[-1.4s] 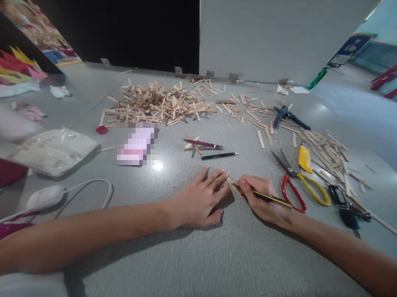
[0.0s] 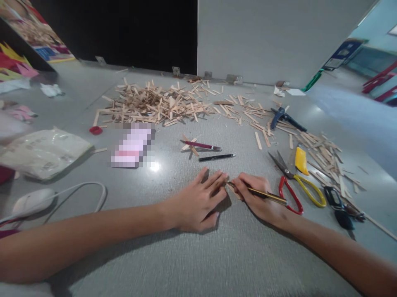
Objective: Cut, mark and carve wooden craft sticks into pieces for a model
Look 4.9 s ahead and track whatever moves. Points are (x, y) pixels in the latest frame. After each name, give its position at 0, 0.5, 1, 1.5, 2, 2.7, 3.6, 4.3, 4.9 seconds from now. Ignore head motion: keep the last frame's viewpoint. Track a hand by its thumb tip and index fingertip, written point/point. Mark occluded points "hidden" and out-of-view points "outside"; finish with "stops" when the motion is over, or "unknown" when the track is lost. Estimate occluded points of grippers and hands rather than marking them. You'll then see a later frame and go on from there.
slim gold and black craft knife: (262, 193) (262, 195) (265, 196) (265, 199) (266, 201) (254, 185) (238, 186) (237, 190) (230, 191)
wooden craft stick: (233, 188) (233, 190) (234, 191) (234, 191) (222, 192) (221, 170) (218, 187) (220, 189) (219, 191)
left hand: (217, 215)/(226, 195) (217, 214)/(228, 190) (218, 214)/(229, 189) (219, 212)/(226, 193) (207, 189)/(218, 190) (211, 175)/(207, 180) (210, 187)/(203, 193) (210, 188)/(203, 195) (213, 188)/(205, 202)
right hand: (232, 177)/(243, 195) (235, 178)/(243, 195) (235, 180)/(245, 198) (236, 182)/(244, 199) (240, 184)/(235, 185) (249, 171)/(235, 167) (243, 191)/(223, 182) (252, 192)/(228, 193) (249, 193)/(234, 192)

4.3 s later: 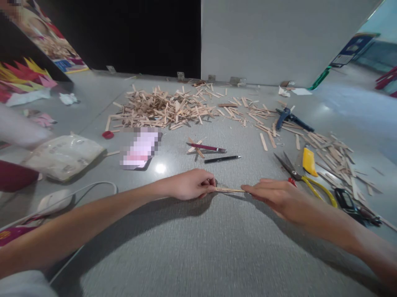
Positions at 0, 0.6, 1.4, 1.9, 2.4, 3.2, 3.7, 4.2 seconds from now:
slim gold and black craft knife: (243, 191) (236, 193) (232, 190) (230, 188) (229, 191) (226, 191) (234, 179) (234, 182)
wooden craft stick: (226, 191) (225, 192) (224, 190) (223, 188) (224, 187) (221, 187) (224, 166) (213, 170)
left hand: (216, 189)/(210, 196) (219, 190)/(212, 203) (214, 191)/(210, 202) (210, 191)/(210, 202) (212, 192)/(210, 205) (212, 196)/(211, 207) (223, 177)/(221, 162) (217, 185)/(218, 161)
right hand: (258, 194)/(234, 194) (255, 194)/(240, 193) (240, 189)/(240, 195) (239, 189)/(239, 192) (240, 189)/(238, 192) (242, 190)/(236, 194) (231, 181)/(235, 198) (241, 187)/(229, 188)

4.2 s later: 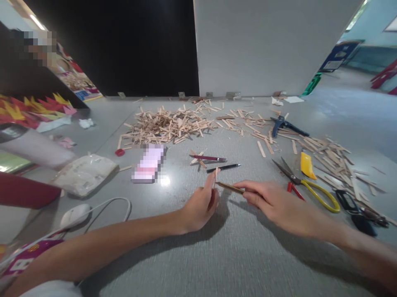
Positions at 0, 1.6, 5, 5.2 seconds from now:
wooden craft stick: (215, 178) (219, 182) (224, 188) (224, 188)
left hand: (219, 193)/(219, 170) (217, 199)/(220, 175) (215, 203)/(225, 181) (217, 203)/(226, 182)

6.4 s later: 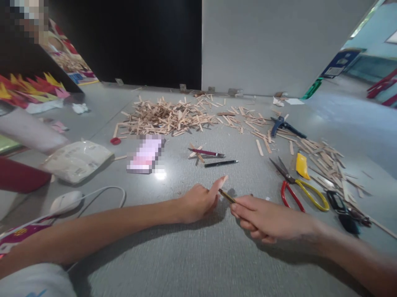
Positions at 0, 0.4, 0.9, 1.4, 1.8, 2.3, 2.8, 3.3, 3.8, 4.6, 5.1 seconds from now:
slim gold and black craft knife: (230, 199) (233, 185) (225, 194) (225, 198) (239, 173) (234, 190) (236, 204) (237, 201) (236, 191) (227, 197) (226, 197)
wooden craft stick: (222, 184) (217, 173) (217, 178) (219, 181) (223, 164) (213, 168) (214, 170) (215, 168) (220, 172) (221, 178) (220, 177)
left hand: (216, 196)/(224, 177) (221, 187)/(222, 167) (217, 188)/(221, 170) (213, 191)/(220, 171) (214, 176)/(211, 157) (211, 177)/(212, 191) (211, 179)/(212, 192) (212, 178)/(212, 193) (214, 183)/(216, 189) (209, 193)/(214, 196) (209, 192)/(214, 198)
right hand: (225, 207)/(234, 218) (235, 192)/(242, 203) (220, 207)/(230, 216) (219, 206)/(229, 217) (241, 179)/(245, 193) (235, 185)/(232, 202) (233, 190)/(232, 213) (237, 190)/(235, 211) (231, 194)/(231, 198) (219, 202)/(232, 211) (216, 203)/(233, 213)

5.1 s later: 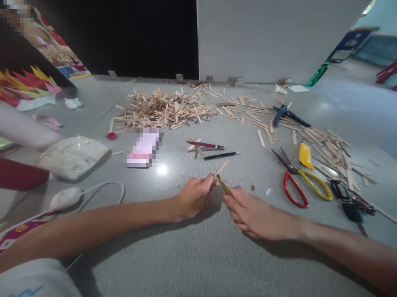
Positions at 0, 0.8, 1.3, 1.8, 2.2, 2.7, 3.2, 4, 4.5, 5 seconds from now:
slim gold and black craft knife: (226, 190) (229, 189) (240, 183) (248, 168) (240, 174) (243, 173) (237, 180) (227, 182) (229, 182) (233, 176)
wooden craft stick: (220, 170) (221, 167) (216, 159) (218, 162) (214, 163) (217, 159) (220, 161) (222, 166) (225, 168) (228, 173)
left hand: (209, 185)/(214, 190) (216, 181)/(213, 190) (219, 168)/(221, 185) (208, 164)/(218, 171) (214, 173)/(222, 179) (205, 172)/(224, 160) (216, 173)/(217, 186) (217, 182)/(212, 192) (220, 184)/(212, 192) (220, 180)/(210, 195)
right hand: (216, 196)/(233, 205) (214, 195)/(228, 207) (233, 187)/(228, 189) (262, 172)/(240, 164) (262, 182)/(240, 169) (246, 179)/(237, 179) (238, 181)/(238, 197) (219, 186)/(227, 199) (215, 189)/(227, 202) unknown

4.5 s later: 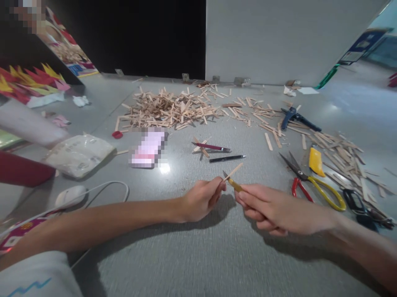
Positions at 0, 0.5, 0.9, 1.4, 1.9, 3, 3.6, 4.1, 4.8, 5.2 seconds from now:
slim gold and black craft knife: (237, 187) (242, 182) (247, 177) (252, 189) (256, 196) (248, 235) (258, 231) (247, 194) (240, 205) (247, 202)
wooden craft stick: (233, 172) (236, 178) (234, 179) (237, 180) (235, 189) (234, 171) (235, 174) (235, 184) (230, 198) (233, 196)
left hand: (227, 189)/(219, 197) (227, 185)/(217, 200) (220, 163)/(232, 163) (253, 199)/(243, 180) (251, 219)/(246, 188) (239, 185)/(227, 160) (239, 190)/(227, 162) (240, 206)/(241, 175) (240, 219)/(233, 201) (246, 216)/(235, 196)

